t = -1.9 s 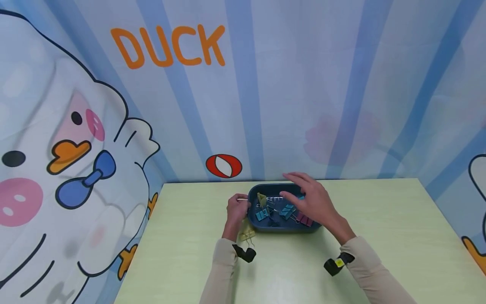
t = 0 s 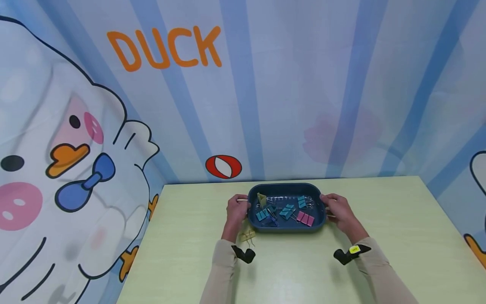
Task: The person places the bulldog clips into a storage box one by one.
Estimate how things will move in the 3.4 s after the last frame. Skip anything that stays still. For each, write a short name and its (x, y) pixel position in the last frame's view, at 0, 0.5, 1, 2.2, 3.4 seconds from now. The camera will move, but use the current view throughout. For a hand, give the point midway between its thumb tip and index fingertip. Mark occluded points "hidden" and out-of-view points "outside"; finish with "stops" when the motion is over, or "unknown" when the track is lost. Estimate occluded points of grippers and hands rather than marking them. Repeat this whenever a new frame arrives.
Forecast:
yellow bulldog clip: (248, 236) (248, 236) (248, 236) (246, 238) (284, 211)
left hand: (248, 197) (242, 200) (244, 223) (245, 230) (272, 191)

